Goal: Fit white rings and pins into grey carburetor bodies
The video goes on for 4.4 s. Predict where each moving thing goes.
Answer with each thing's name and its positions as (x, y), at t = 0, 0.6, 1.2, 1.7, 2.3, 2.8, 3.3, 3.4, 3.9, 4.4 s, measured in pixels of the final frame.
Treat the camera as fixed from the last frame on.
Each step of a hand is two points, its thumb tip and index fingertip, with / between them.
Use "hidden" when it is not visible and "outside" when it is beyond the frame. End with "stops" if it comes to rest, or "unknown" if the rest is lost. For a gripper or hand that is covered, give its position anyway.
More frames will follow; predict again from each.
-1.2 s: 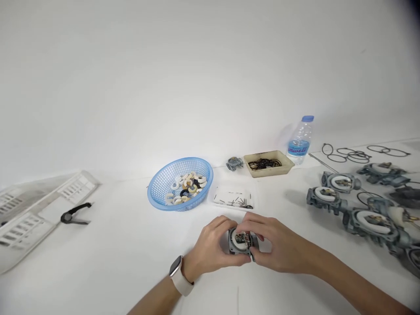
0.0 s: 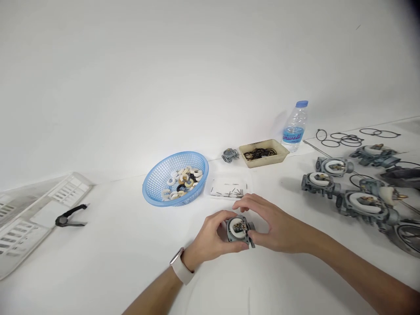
right hand: (256, 232)/(236, 216) (256, 236)/(235, 218) (256, 241)/(232, 220) (255, 234)/(235, 217) (257, 238)/(236, 221) (254, 238)/(233, 223) (250, 230)/(233, 217) (249, 228)/(233, 217) (254, 237)/(232, 223) (254, 233)/(232, 222)

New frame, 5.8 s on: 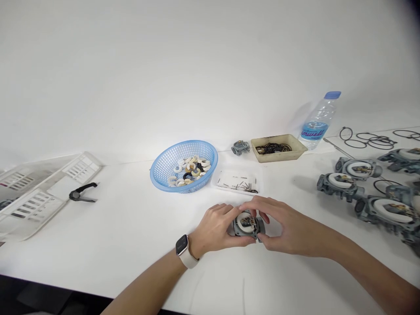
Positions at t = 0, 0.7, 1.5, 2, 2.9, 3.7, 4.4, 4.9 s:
left hand: (257, 243)/(249, 210) (258, 244)/(249, 209) (258, 243)/(248, 211) (253, 240)/(248, 210) (246, 231)/(246, 212) stops

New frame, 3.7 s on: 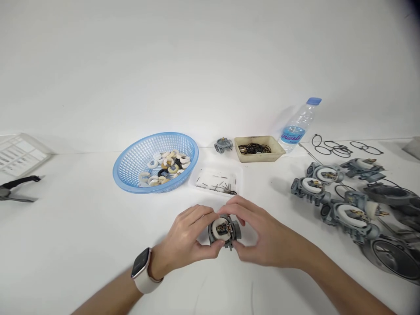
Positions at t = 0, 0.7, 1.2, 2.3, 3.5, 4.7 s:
right hand: (240, 242)/(218, 218) (240, 241)/(216, 218) (240, 237)/(217, 216) (237, 233)/(219, 214) (238, 234)/(218, 213) (240, 237)/(218, 222)

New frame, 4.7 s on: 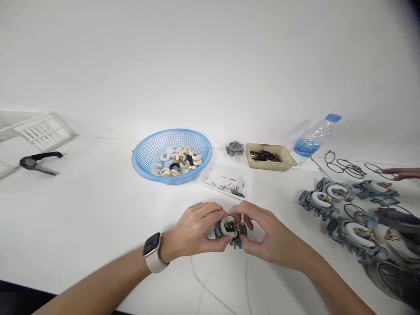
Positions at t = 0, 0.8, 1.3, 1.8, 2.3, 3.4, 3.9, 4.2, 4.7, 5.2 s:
right hand: (246, 236)/(228, 219) (246, 236)/(228, 219) (246, 233)/(229, 222) (247, 235)/(229, 223) (247, 236)/(228, 223) (247, 237)/(229, 224) (248, 237)/(229, 227) (246, 233)/(229, 221) stops

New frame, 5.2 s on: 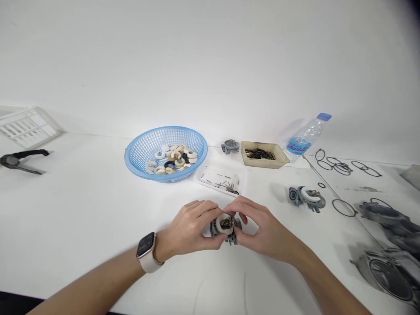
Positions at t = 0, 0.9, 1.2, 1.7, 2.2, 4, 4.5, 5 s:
grey carburetor body: hidden hidden hidden hidden outside (28, 174) (27, 178) outside
left hand: (223, 231)/(224, 215) (223, 232)/(224, 216) (223, 232)/(224, 216) (223, 231)/(224, 216) (224, 232)/(225, 216) (60, 169)/(55, 169) (71, 171)/(66, 170) (57, 181)/(75, 172)
right hand: (240, 228)/(223, 217) (242, 234)/(224, 219) (242, 232)/(223, 215) (243, 237)/(222, 217) (242, 232)/(223, 218) unknown

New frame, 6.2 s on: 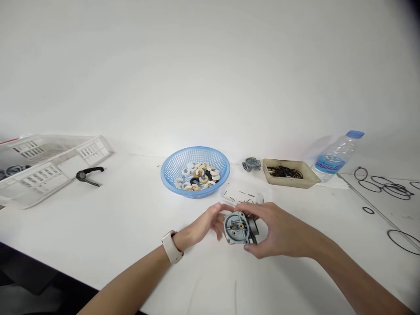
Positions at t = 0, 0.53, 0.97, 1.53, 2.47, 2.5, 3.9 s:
grey carburetor body: (239, 228) (240, 233) (240, 234) (239, 235) (241, 233) (241, 233) (245, 242)
left hand: (224, 206)/(240, 219) (239, 251)/(243, 228) (241, 250)/(243, 222) (247, 250)/(245, 222) unknown
right hand: (249, 245)/(236, 223) (252, 251)/(248, 230) (250, 230)/(246, 222) (247, 224)/(242, 221) (196, 167)/(198, 165) (197, 167)/(200, 165) (243, 205)/(243, 199)

